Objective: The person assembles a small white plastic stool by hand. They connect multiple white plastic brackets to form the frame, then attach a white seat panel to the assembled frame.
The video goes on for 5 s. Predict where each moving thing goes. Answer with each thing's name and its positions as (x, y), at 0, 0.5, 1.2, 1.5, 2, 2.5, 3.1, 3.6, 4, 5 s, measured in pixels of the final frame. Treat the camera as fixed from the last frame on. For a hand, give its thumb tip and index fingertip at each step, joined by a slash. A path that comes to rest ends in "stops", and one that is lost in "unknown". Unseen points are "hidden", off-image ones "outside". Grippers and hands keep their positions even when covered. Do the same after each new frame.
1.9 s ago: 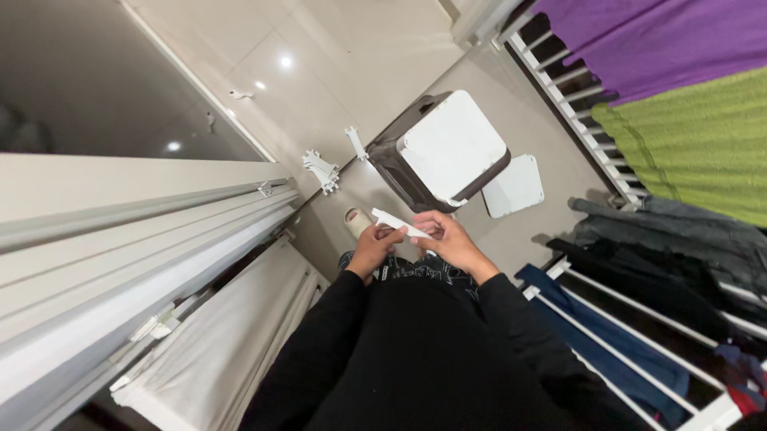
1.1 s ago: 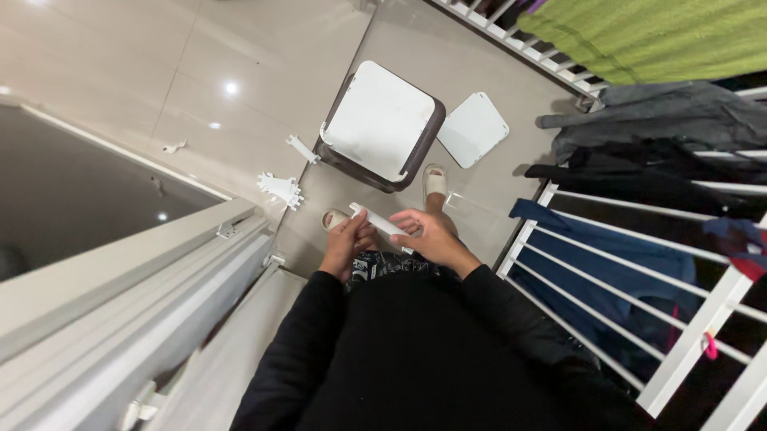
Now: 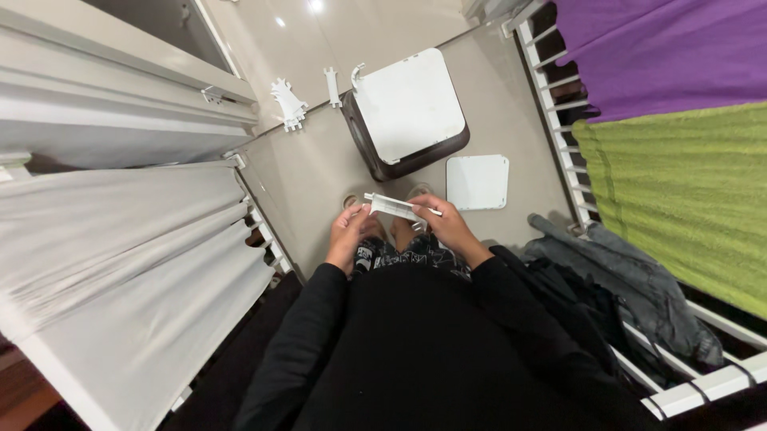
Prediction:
narrow white plastic bracket: (394, 208) (384, 213) (375, 210) (403, 207) (495, 184) (542, 172) (553, 168) (546, 171) (527, 173) (291, 148)
left hand: (368, 208)/(372, 205) (361, 212)/(357, 203) (355, 211)/(366, 206) (376, 214)/(387, 212) (445, 207)/(448, 208) (481, 200)/(493, 209) (496, 200)/(500, 200) (496, 204)/(497, 201) (479, 205)/(484, 208) (290, 173)/(300, 177)
right hand: (415, 210)/(406, 207) (412, 210)/(406, 209) (408, 212)/(406, 199) (433, 198)/(426, 194) (491, 188)/(488, 175) (526, 171)/(524, 169) (533, 165)/(526, 171) (526, 166)/(519, 169) (508, 163)/(500, 169) (343, 154)/(344, 152)

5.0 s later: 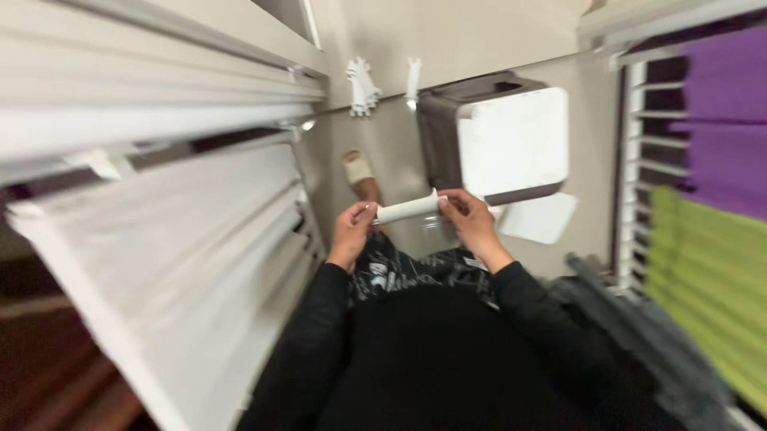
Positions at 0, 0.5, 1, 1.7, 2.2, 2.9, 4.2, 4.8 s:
narrow white plastic bracket: (406, 210) (392, 172) (415, 113) (427, 106) stops
wide white plastic bracket: (363, 84) (363, 84) (363, 84) (385, 96) (373, 132) (388, 141) (608, 255) (600, 285)
left hand: (373, 205)/(380, 207) (344, 148)/(347, 153) (369, 149)/(368, 150) (355, 143)/(353, 147) (340, 156)/(343, 159) (348, 96)/(358, 97) (590, 271)/(586, 266) (613, 276)/(606, 278)
right hand: (439, 201)/(436, 195) (403, 177)/(400, 177) (413, 127)/(412, 128) (377, 89)/(388, 79) (370, 118)/(378, 116) (385, 144)/(391, 139) (705, 295)/(705, 275) (706, 316)/(694, 285)

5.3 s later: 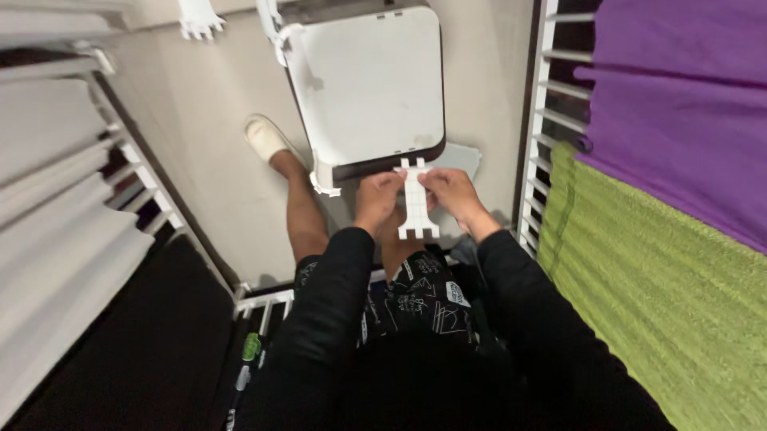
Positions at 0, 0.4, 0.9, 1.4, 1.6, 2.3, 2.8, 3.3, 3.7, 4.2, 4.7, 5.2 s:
wide white plastic bracket: (416, 199) (408, 174) (407, 174) (405, 164) (406, 164) (411, 168) (386, 140) stops
wide white plastic bracket: (199, 14) (199, 14) (199, 14) (199, 14) (199, 14) (199, 14) (199, 14) (199, 14) (199, 14) (199, 14) outside (190, 22)
white square panel with legs: (366, 86) (366, 86) (366, 86) (366, 86) (366, 86) (361, 90) (337, 73) stops
left hand: (402, 169)/(401, 176) (390, 153)/(395, 166) (387, 151)/(394, 161) (384, 149)/(390, 156) (383, 149)/(389, 155) (387, 158)/(390, 165) (354, 209)/(352, 213) (160, 193)/(169, 195) (43, 145)/(66, 159) (91, 31)/(101, 44) outside outside
right hand: (420, 174)/(416, 181) (409, 153)/(406, 161) (409, 149)/(407, 161) (409, 140)/(407, 154) (418, 148)/(410, 157) (419, 145)/(413, 156) (417, 185)/(411, 186) (247, 193)/(248, 190) (130, 121)/(130, 117) (138, 9)/(136, 16) outside outside

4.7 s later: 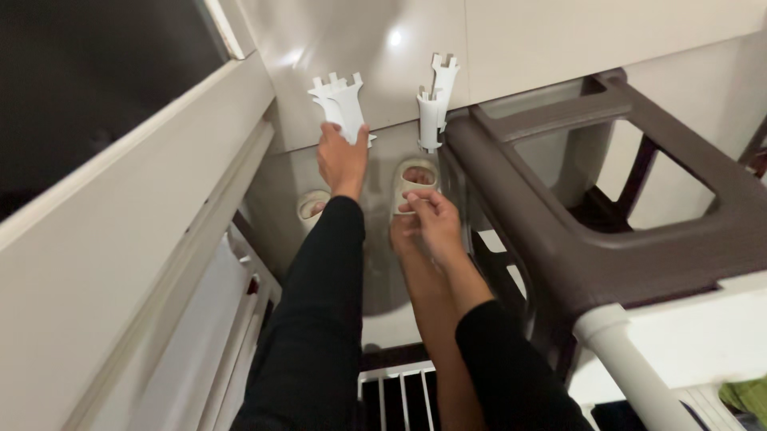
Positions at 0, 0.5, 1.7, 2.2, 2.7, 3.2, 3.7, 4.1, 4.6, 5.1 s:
wide white plastic bracket: (344, 110) (360, 141) (460, 363) outside outside outside outside outside (766, 343) (742, 326)
left hand: (365, 129)/(337, 132) (378, 147)/(355, 136) outside outside outside outside outside outside outside outside
right hand: (414, 197)/(408, 197) (409, 205)/(405, 207) outside outside outside outside outside outside outside outside

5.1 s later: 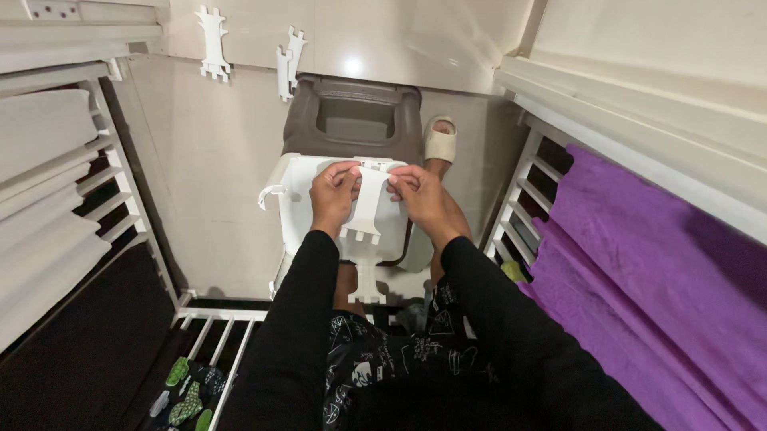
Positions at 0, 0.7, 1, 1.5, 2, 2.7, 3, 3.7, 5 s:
wide white plastic bracket: (367, 204) (370, 198) (369, 189) (367, 176) (367, 173) (364, 197) (365, 200) (359, 206) (359, 206)
white square panel with legs: (343, 208) (343, 208) (343, 208) (343, 208) (336, 204) (329, 214) (328, 214) (330, 221) (330, 221)
left hand: (357, 168)/(359, 164) (353, 168)/(355, 166) (352, 166)/(354, 165) (351, 161)/(336, 164) (349, 159)/(334, 170) (348, 174)/(337, 187) (348, 174)/(336, 187) (266, 218)/(262, 220) (239, 256)/(239, 245)
right hand: (392, 178)/(389, 174) (389, 172)/(387, 170) (390, 168)/(387, 168) (386, 167)/(391, 160) (384, 161)/(387, 155) (385, 185)/(388, 183) (383, 185)/(387, 185) (395, 202)/(405, 203) (384, 232)/(402, 216)

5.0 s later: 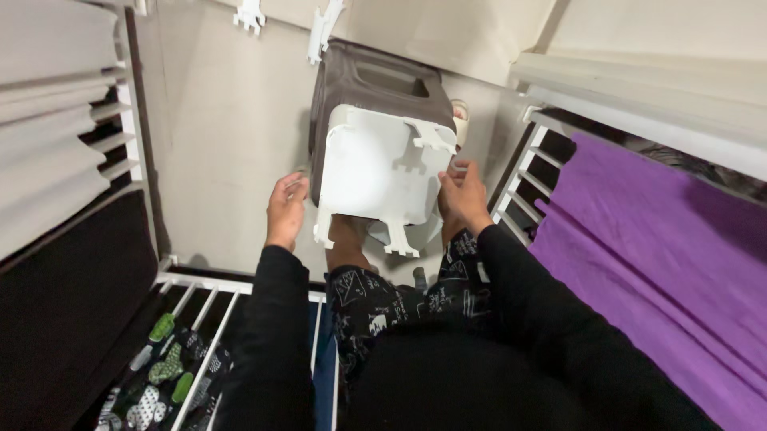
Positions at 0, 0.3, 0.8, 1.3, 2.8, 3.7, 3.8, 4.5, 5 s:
white square seat panel: (414, 237) (414, 237) (414, 237) (414, 237) (404, 223) (401, 315) (393, 320) (361, 353) (369, 342)
left hand: (306, 182)/(300, 176) (304, 233)/(301, 231) (300, 298)/(293, 300) (397, 277)/(390, 267) (382, 221)/(383, 210) (332, 335)/(342, 315) (322, 335)/(333, 315) (273, 337)/(292, 317) (271, 334)/(292, 316)
right hand: (442, 175)/(457, 164) (445, 216)/(454, 208) (428, 305)/(429, 299) (427, 297)/(427, 291) (411, 263)/(410, 263) (408, 372)/(413, 353) (406, 383)/(410, 362) (411, 411)/(402, 387) (412, 403)/(406, 380)

